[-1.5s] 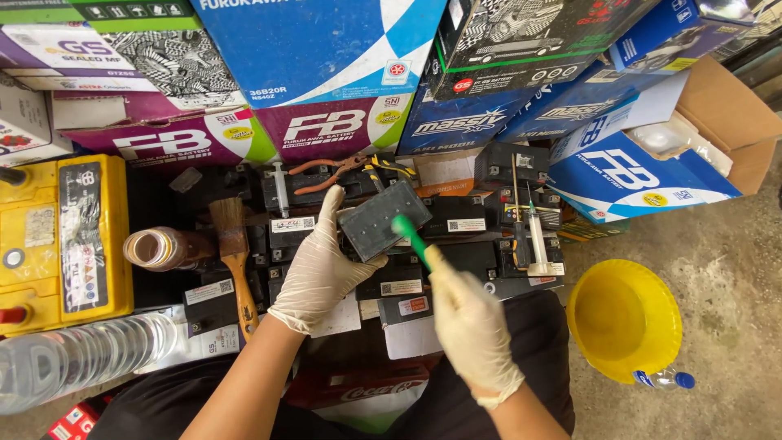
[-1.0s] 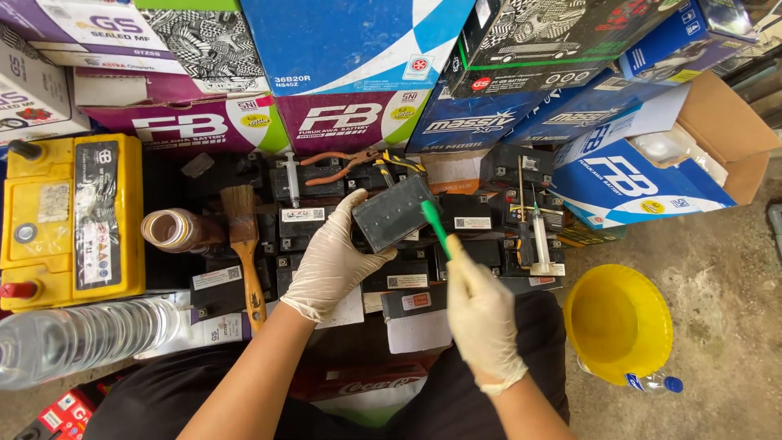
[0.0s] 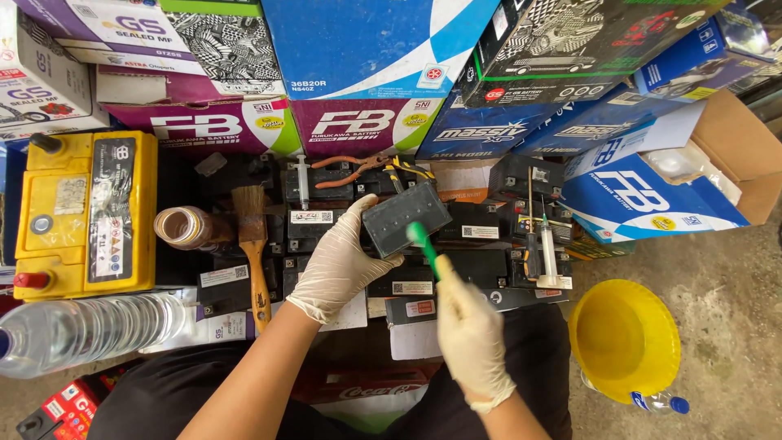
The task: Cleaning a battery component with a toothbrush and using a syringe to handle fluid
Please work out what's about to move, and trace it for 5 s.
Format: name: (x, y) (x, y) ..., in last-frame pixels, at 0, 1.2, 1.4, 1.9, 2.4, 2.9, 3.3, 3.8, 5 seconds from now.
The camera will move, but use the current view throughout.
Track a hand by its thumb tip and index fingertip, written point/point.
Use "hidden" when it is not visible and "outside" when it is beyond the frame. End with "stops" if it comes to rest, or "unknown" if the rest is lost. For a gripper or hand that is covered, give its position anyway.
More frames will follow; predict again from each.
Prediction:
green toothbrush: (430, 253) (440, 245) (418, 258) (452, 215) (411, 235) (417, 234) (434, 214) (418, 225) (388, 251)
left hand: (399, 261)/(379, 197) (399, 260)/(378, 197) (401, 260)/(379, 198) (408, 262)/(379, 198) (407, 263)/(379, 197) (402, 260)/(380, 197) (405, 264)/(377, 197) (406, 249)/(370, 189) (397, 257)/(344, 175)
right hand: (441, 292)/(444, 259) (449, 284)/(454, 255) (433, 296)/(433, 264) (465, 251)/(462, 218) (431, 271)/(421, 237) (434, 270)/(429, 232) (452, 248)/(445, 216) (442, 262)/(433, 229) (411, 289)/(401, 255)

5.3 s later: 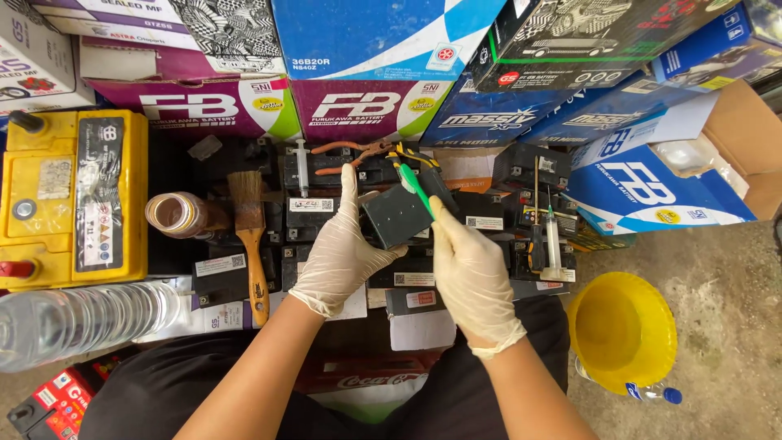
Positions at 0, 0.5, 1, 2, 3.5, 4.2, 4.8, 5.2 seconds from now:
green toothbrush: (423, 197) (392, 219) (442, 194) (472, 216) (446, 218) (438, 232) (457, 225) (442, 233)
left hand: (403, 252)/(343, 163) (402, 254)/(341, 168) (404, 249)/(354, 164) (405, 250)/(361, 167) (404, 252)/(369, 178) stops
right hand: (439, 230)/(435, 202) (419, 251)/(400, 218) (460, 230)/(450, 196) (479, 252)/(482, 220) (457, 258)/(455, 226) (451, 282)/(449, 239) (466, 265)/(468, 235) (458, 273)/(454, 242)

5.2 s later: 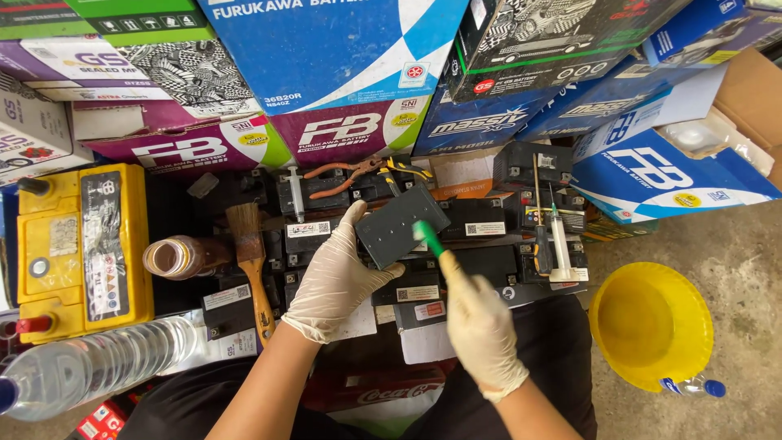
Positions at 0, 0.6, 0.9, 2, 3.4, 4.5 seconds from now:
small black battery: (401, 226) (400, 228) (397, 225) (400, 227) (395, 222) (386, 218)
green toothbrush: (436, 248) (435, 203) (449, 232) (452, 238) (425, 257) (415, 199)
left hand: (402, 271)/(363, 202) (401, 275)/(362, 206) (404, 274)/(361, 205) (401, 266)/(365, 198) (403, 259)/(388, 185) (401, 251)/(361, 199)
right hand: (457, 286)/(448, 256) (454, 241)/(444, 211) (472, 272)/(458, 240) (471, 282)/(465, 246) (444, 292)/(439, 263) (440, 240)/(426, 200)

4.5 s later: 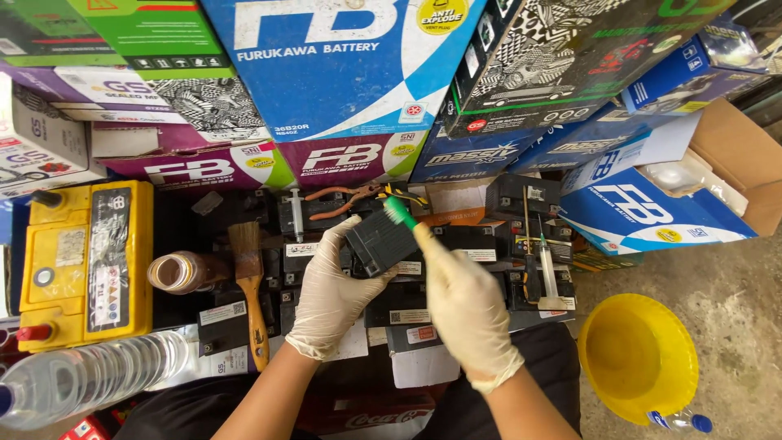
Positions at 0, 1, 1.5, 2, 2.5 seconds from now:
small black battery: (382, 240) (387, 251) (375, 255) stops
green toothbrush: (411, 222) (434, 228) (401, 253) (372, 291) (364, 288)
left hand: (396, 272)/(360, 221) (394, 296)/(361, 191) (367, 294)/(350, 225) (363, 294)/(352, 227) (361, 293)/(342, 213)
right hand: (433, 263)/(421, 225) (451, 264)/(445, 237) (428, 292)/(414, 255) (397, 326)/(382, 294) (388, 321)/(374, 293)

